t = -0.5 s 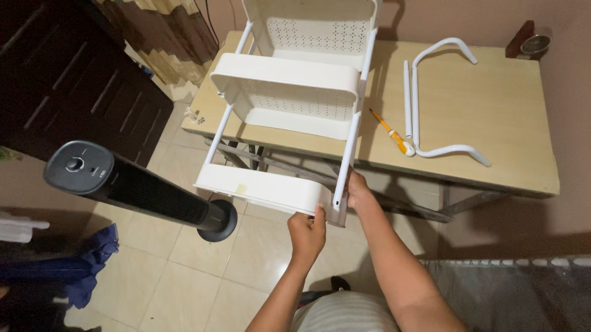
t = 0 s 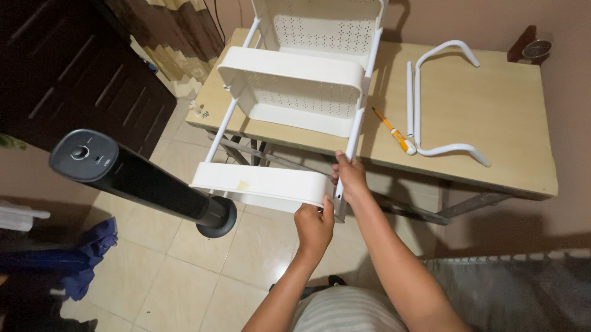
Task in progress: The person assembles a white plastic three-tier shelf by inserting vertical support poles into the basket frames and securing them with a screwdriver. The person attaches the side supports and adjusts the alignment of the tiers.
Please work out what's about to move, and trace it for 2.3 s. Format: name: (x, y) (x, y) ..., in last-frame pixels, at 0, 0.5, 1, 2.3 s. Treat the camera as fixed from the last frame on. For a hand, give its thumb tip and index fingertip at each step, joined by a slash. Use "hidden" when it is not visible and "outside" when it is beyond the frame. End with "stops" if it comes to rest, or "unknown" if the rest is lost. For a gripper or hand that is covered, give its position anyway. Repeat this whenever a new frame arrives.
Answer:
left hand: (330, 198)/(327, 210) (336, 201)/(333, 213) (336, 203)/(333, 214) (343, 210)/(340, 215)
right hand: (339, 153)/(337, 161) (349, 146)/(344, 160) stops

